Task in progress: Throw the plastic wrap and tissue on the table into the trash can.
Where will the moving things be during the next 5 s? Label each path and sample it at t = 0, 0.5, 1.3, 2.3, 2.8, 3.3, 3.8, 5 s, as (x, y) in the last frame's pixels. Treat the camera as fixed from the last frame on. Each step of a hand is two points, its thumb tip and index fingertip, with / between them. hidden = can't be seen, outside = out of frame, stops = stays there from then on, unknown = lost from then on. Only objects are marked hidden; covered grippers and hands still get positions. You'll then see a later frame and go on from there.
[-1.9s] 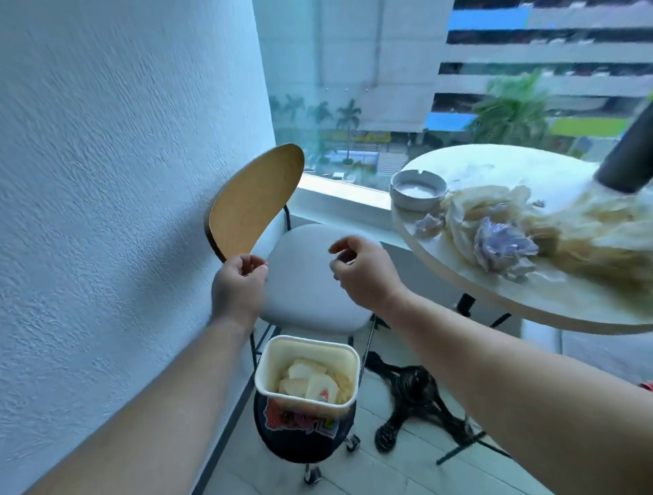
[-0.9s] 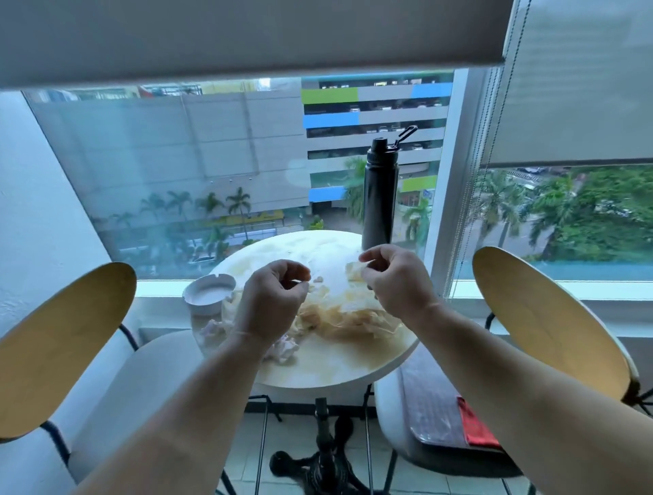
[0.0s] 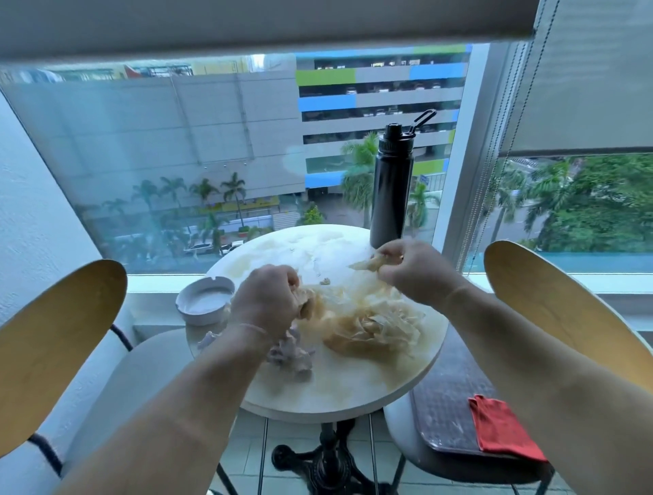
crumpled stained tissue wad: (305, 301) (299, 246) (230, 237) outside outside outside outside outside
crumpled stained tissue wad: (375, 316) (357, 256) (322, 233) (83, 431) outside outside outside outside
left hand: (294, 289)/(298, 286) (266, 243)/(278, 241) (213, 248)/(213, 230) outside outside outside outside (58, 328)/(79, 327)
right hand: (376, 270)/(372, 268) (383, 248)/(379, 253) (343, 248)/(319, 231) (73, 439)/(57, 430) (146, 493)/(136, 493) outside outside (200, 317)/(188, 322)

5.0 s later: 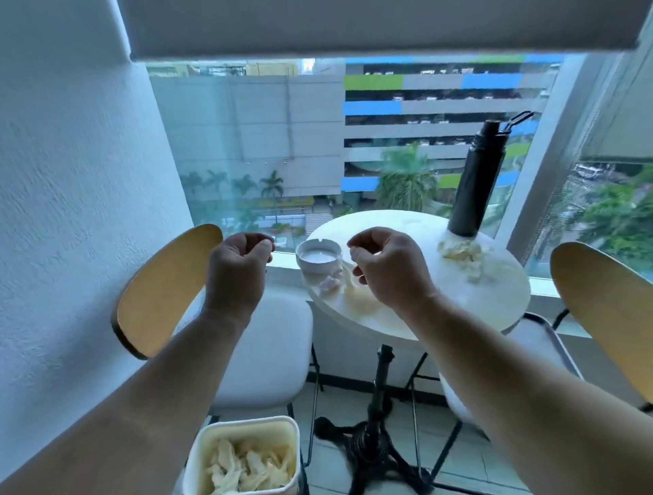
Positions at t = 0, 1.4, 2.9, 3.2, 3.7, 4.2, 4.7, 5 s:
crumpled purplish plastic wrap: hidden (383, 279) (388, 274) (380, 229) (305, 233) (211, 318) (223, 417) (235, 453)
small yellowish tissue: (461, 254) (455, 253) (419, 242) (417, 228) (366, 225) (256, 303) (259, 417) (271, 456)
left hand: (265, 242)/(274, 245) (387, 270)/(401, 267) (396, 259)/(403, 256) (389, 227)/(393, 218) (317, 236)/(312, 224) (195, 327)/(198, 312) (219, 430)/(207, 424) (235, 453)/(230, 457)
right hand: (356, 249)/(350, 251) (471, 257)/(453, 251) (437, 238)/(433, 240) (434, 227)/(429, 217) (386, 220)/(386, 217) (263, 302)/(265, 293) (264, 405)/(270, 400) (281, 431)/(281, 432)

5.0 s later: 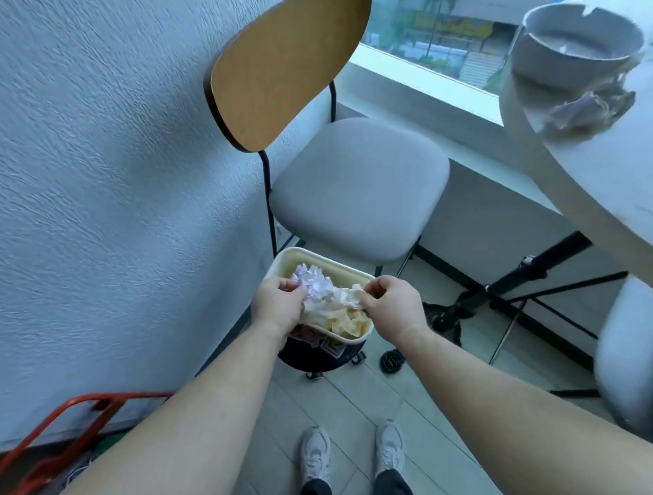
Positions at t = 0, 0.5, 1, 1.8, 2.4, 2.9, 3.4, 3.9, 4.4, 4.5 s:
small yellowish tissue: (345, 299) (317, 307) stops
small crumpled wrapper scrap: (589, 111) (589, 111) (589, 111) (589, 111) (626, 109) outside outside outside (307, 116) (284, 164)
tiny scrap: outside outside outside outside outside outside outside (620, 105) (436, 106) (372, 169)
left hand: (310, 291)/(304, 290) (293, 289)/(294, 286) (285, 126)/(293, 127) outside (596, 101)/outside outside outside outside (313, 114)/(301, 113) (289, 159)/(278, 159)
right hand: (365, 294)/(365, 295) (367, 286)/(354, 285) (397, 140)/(384, 139) outside outside outside outside outside (448, 102)/(441, 89) (379, 166)/(371, 160)

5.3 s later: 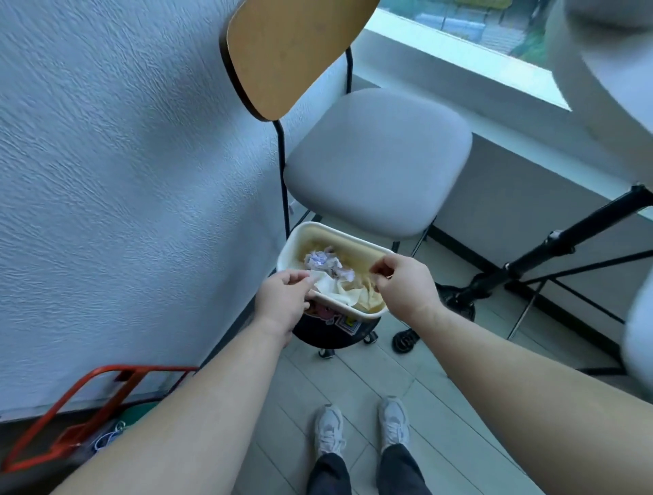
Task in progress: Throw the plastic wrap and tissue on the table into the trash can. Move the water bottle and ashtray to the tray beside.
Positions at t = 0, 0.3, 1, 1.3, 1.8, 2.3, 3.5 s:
left hand: (309, 280)/(312, 279) (283, 270)/(292, 288) (328, 107)/(347, 133) outside unknown
right hand: (378, 275)/(369, 275) (385, 273)/(385, 283) (510, 126)/(493, 137) outside unknown

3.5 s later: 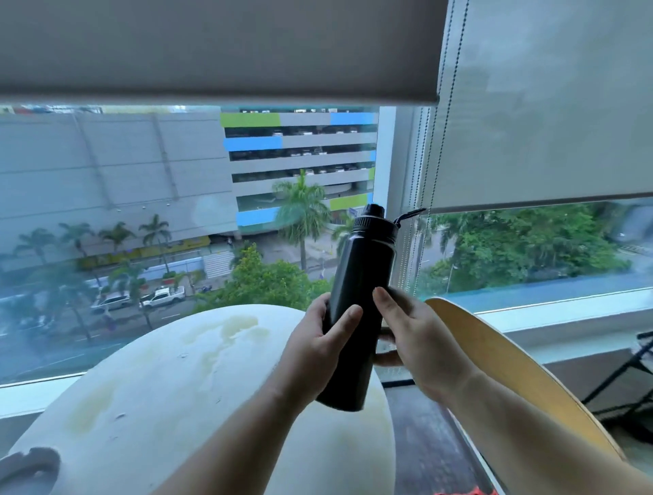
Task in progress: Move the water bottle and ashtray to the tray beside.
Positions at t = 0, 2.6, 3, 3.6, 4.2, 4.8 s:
black water bottle: (357, 309) hidden (428, 363) stops
round white ashtray: (26, 476) (26, 476) (26, 476) (26, 476) (26, 476) outside
left hand: (359, 308)/(355, 300) (358, 324)/(346, 327) (360, 316)/(349, 324) (310, 320)/(306, 336) (9, 462)/(16, 464) outside

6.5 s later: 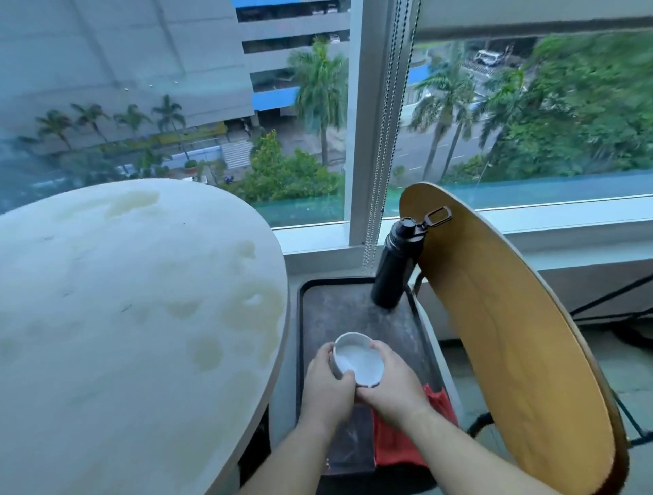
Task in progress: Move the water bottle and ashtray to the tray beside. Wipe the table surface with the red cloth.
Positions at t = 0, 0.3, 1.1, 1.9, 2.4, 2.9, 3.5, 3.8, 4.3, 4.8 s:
round white ashtray: (358, 359) (365, 359) (354, 302) (353, 298) (353, 298) (353, 298) (353, 298) (353, 298) (353, 298) hidden
red cloth: (410, 431) (410, 431) (410, 431) (410, 431) (410, 431) (415, 424) (411, 465) outside outside outside
left hand: (349, 377)/(345, 350) (343, 385)/(358, 354) (353, 391)/(334, 346) (352, 409)/(335, 356) (350, 440)/(354, 417) (393, 449)/(381, 444) outside/(384, 460) outside unknown
right hand: (348, 390)/(362, 345) (358, 385)/(381, 372) (353, 321)/(368, 320) (364, 318)/(368, 333) (425, 427)/(418, 419) (453, 465)/(460, 463) (434, 464)/(437, 467) outside outside outside

